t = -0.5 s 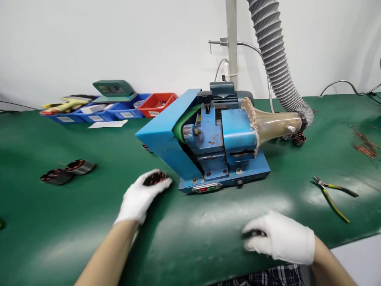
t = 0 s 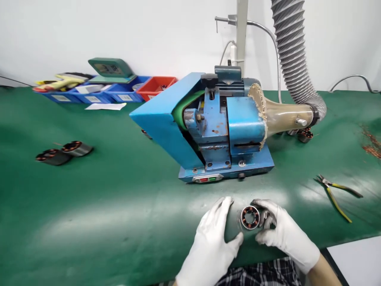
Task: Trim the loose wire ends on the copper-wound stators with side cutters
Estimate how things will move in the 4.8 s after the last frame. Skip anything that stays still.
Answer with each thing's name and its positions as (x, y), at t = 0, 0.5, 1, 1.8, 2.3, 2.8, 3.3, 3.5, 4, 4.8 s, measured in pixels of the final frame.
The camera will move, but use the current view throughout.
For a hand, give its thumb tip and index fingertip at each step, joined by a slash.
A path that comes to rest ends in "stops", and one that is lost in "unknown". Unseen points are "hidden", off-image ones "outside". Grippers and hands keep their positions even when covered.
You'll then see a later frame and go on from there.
copper-wound stator: (250, 217) (251, 218) (251, 219) (261, 237) (258, 234) (255, 230) (252, 227) (252, 239) (256, 235) (254, 226)
left hand: (236, 231)/(234, 201) (259, 229)/(247, 199) (258, 230)/(252, 202) (284, 265)/(258, 197) (256, 227)/(262, 227) (257, 225)/(262, 223) (260, 232)/(261, 219) (259, 246)/(260, 224) (252, 242)/(263, 216) (243, 223)/(258, 214)
right hand: (252, 239)/(250, 204) (264, 197)/(262, 200) (253, 210)/(252, 209) (265, 238)/(251, 216) (265, 213)/(271, 227) (272, 222)/(260, 223) (269, 220)/(263, 229) (266, 225)/(271, 240) (269, 226)/(269, 233) (259, 211)/(259, 228)

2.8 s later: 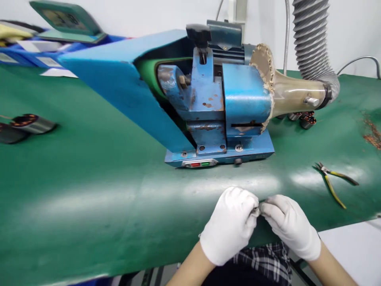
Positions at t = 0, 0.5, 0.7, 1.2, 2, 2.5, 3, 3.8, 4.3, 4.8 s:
yellow-handled side cutters: (331, 178) (331, 178) (331, 178) (331, 178) (331, 178) (331, 178) (334, 184) (279, 234) (300, 177) (361, 149)
copper-wound stator: (250, 220) (247, 217) (248, 231) (252, 226) (249, 215) (238, 211) hidden hidden (226, 214) (236, 213)
left hand: (252, 213)/(257, 211) (255, 221)/(257, 208) (255, 238)/(258, 216) (246, 232)/(261, 207) (238, 211)/(254, 203) (244, 226)/(246, 204) (251, 217)/(260, 217) (253, 222)/(260, 227) (232, 214)/(229, 189) unknown
right hand: (267, 210)/(255, 210) (265, 209)/(259, 218) (263, 215)/(267, 230) (267, 216)/(266, 223) (255, 199)/(253, 215) (307, 185)/(300, 185) (320, 188)/(325, 182) (269, 240)/(264, 232) (306, 164)/(296, 163) (350, 148)/(346, 144)

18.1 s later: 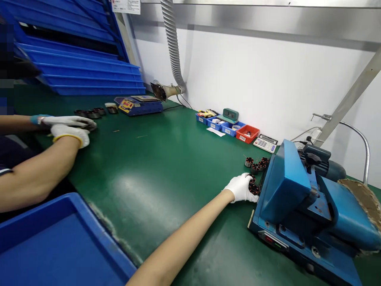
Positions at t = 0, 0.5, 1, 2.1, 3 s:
copper-wound stator: (254, 189) (237, 226) outside outside outside
copper-wound stator: (252, 182) (239, 211) stops
left hand: (255, 187)/(254, 180) (239, 237)/(242, 210) outside/(278, 279) outside outside

